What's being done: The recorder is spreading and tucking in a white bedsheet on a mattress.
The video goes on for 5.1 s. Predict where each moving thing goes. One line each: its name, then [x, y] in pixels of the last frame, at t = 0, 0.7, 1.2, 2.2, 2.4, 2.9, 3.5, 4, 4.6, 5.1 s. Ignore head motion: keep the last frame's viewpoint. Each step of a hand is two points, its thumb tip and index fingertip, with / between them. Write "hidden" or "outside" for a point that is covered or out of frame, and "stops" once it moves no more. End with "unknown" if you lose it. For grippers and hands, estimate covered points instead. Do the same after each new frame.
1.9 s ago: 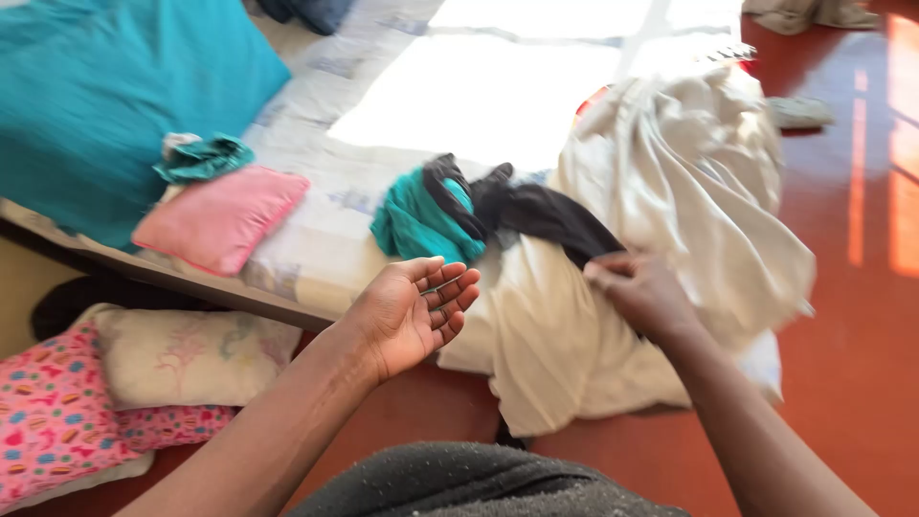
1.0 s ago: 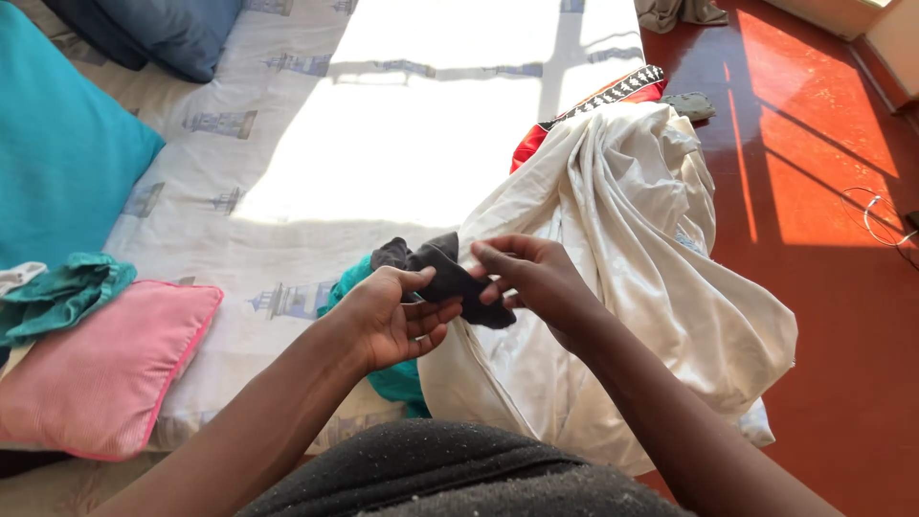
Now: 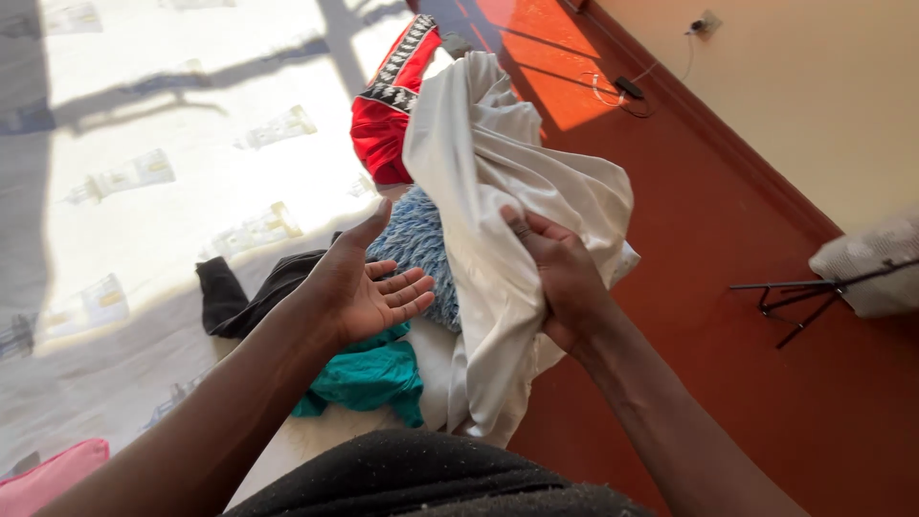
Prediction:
white satin bedsheet: [495, 223] [669, 421] [674, 338] [905, 416] outside outside outside outside hidden outside
left hand: [385, 206]/[390, 266] outside [666, 313]/[554, 279] outside outside outside outside outside unknown
right hand: [511, 209]/[480, 214] outside/[790, 509] [853, 415]/[855, 378] outside outside outside outside outside unknown

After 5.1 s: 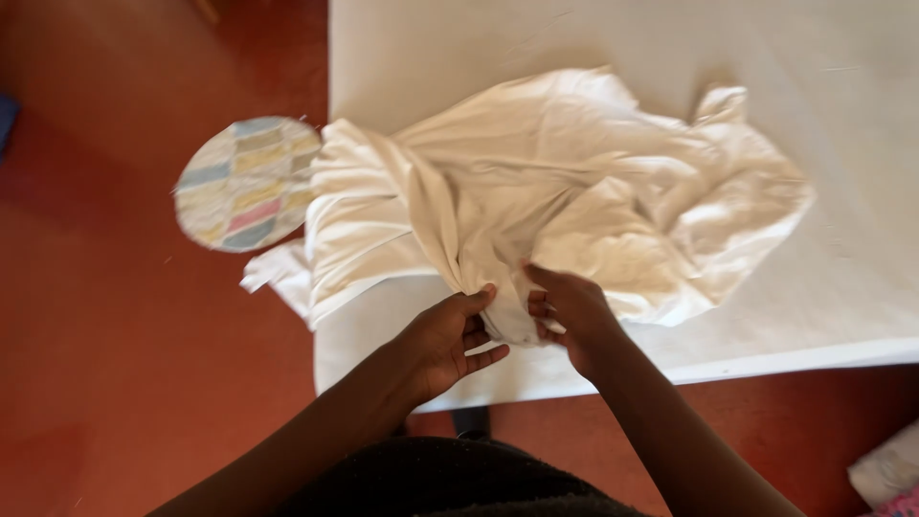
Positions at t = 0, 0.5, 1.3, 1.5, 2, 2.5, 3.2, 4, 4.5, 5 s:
white satin bedsheet: [538, 208] [485, 210] [484, 246] [469, 245] [464, 234] [454, 238] [309, 230] [204, 279] [172, 193] [249, 215]
left hand: [489, 287]/[490, 306] [420, 284]/[445, 290] [427, 279]/[424, 284] [389, 277]/[405, 272] [280, 224]/[289, 231] [198, 166]/[213, 175] [234, 314]/[265, 321] [151, 288]/[158, 322] [58, 300]/[115, 311] [231, 245]/[235, 269]
right hand: [528, 265]/[530, 286] [467, 279]/[471, 278] [633, 350]/[636, 342] [490, 301]/[491, 287] [385, 263]/[383, 260] [334, 282]/[351, 274] [269, 347]/[320, 373] [104, 431]/[148, 371] [51, 300]/[102, 292] [47, 328]/[104, 336]

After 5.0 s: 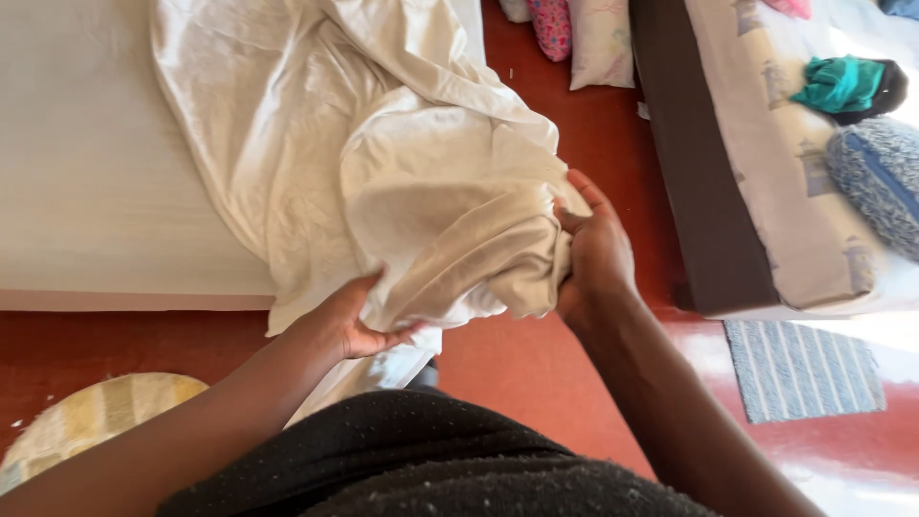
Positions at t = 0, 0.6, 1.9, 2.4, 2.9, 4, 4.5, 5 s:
white satin bedsheet: [402, 172] [381, 115] [222, 127] [247, 100] [241, 56] outside outside outside
left hand: [385, 269]/[395, 297] [375, 193]/[378, 143] [106, 215]/[162, 239] [142, 186]/[159, 184] outside/[93, 125] outside outside outside
right hand: [565, 205]/[566, 172] [403, 120]/[379, 136] [265, 170]/[260, 174] [347, 179]/[386, 141] [155, 99]/[175, 134] [13, 217]/[79, 188] outside outside

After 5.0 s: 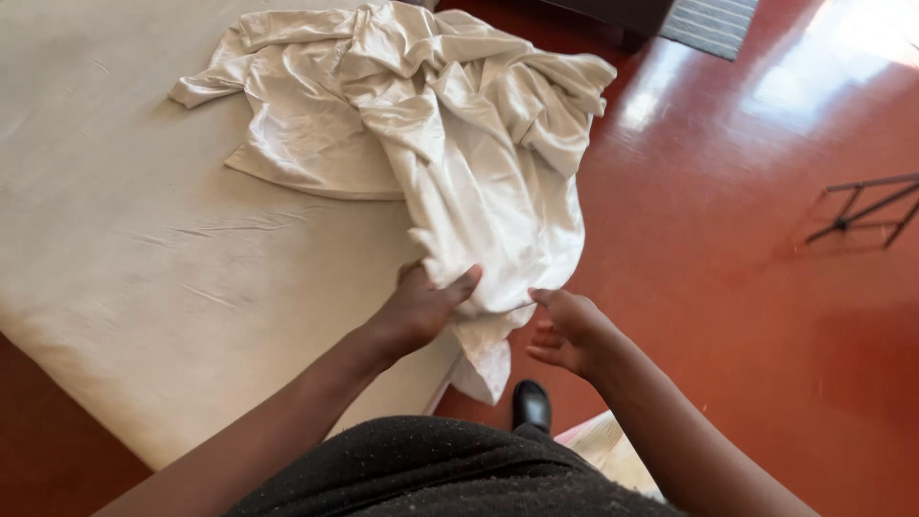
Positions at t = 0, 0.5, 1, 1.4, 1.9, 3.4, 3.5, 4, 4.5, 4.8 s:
white satin bedsheet: [438, 151] [335, 234] [254, 363] [171, 437] [77, 450] [58, 516] [105, 500] [75, 446] outside [434, 181]
left hand: [482, 270]/[481, 272] [261, 349]/[321, 345] outside/[229, 515] outside outside outside outside outside outside outside
right hand: [532, 290]/[540, 306] [465, 401]/[410, 385] outside outside outside outside outside outside outside outside

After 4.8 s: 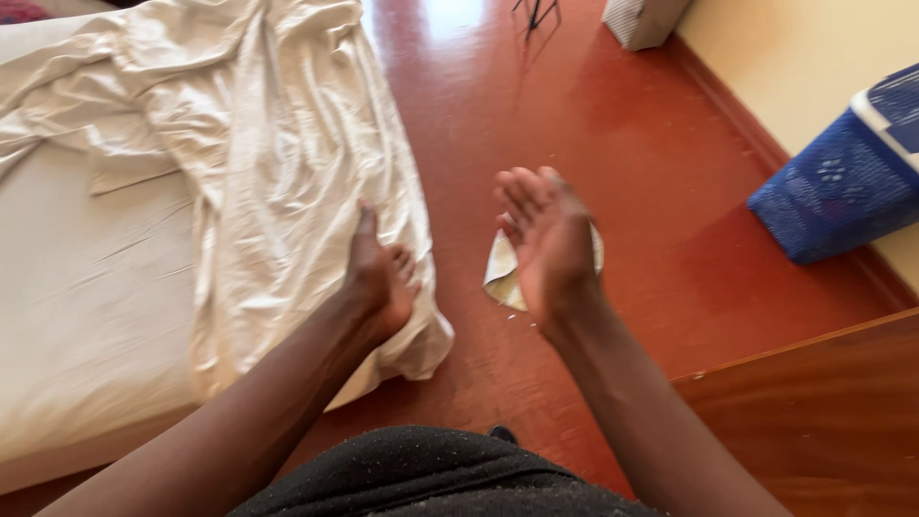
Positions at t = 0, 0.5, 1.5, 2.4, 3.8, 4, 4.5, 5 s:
white satin bedsheet: [273, 172] [273, 172] [273, 172] [273, 172] outside outside outside outside
left hand: [360, 205]/[390, 247] [568, 125]/[650, 167] outside outside outside outside outside outside
right hand: [554, 180]/[518, 173] [606, 163]/[593, 182] outside outside outside outside outside outside

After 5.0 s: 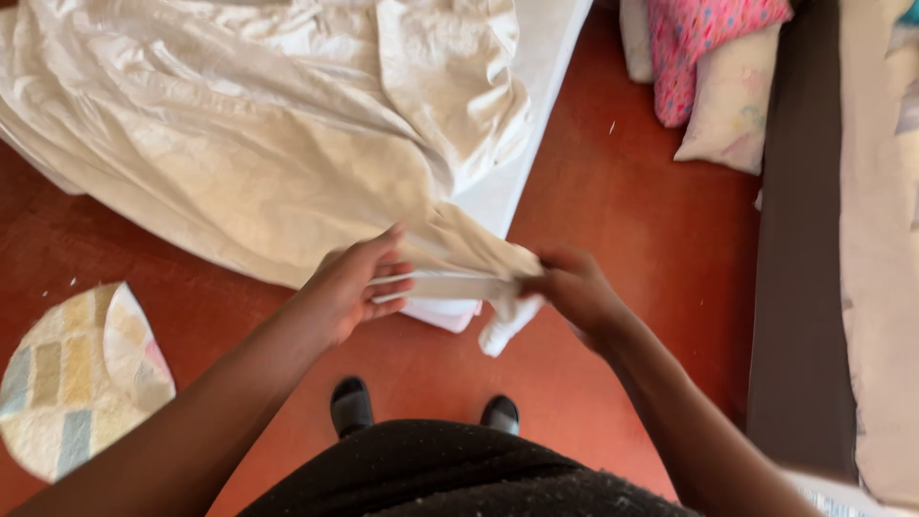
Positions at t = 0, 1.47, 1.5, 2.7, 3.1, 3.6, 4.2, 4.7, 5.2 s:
white satin bedsheet: [302, 136] [359, 134] [359, 133] [408, 78] [414, 62] [420, 56] [431, 58] [427, 80] [445, 51]
left hand: [392, 231]/[398, 257] [583, 186]/[567, 214] [582, 190]/[568, 214] [712, 19]/[683, 56] [692, 1]/[674, 29] outside outside outside outside
right hand: [526, 285]/[511, 273] [622, 219]/[613, 218] [619, 220]/[611, 220] [714, 33]/[692, 37] [716, 3]/[695, 18] outside outside [597, 19]/[581, 36] outside

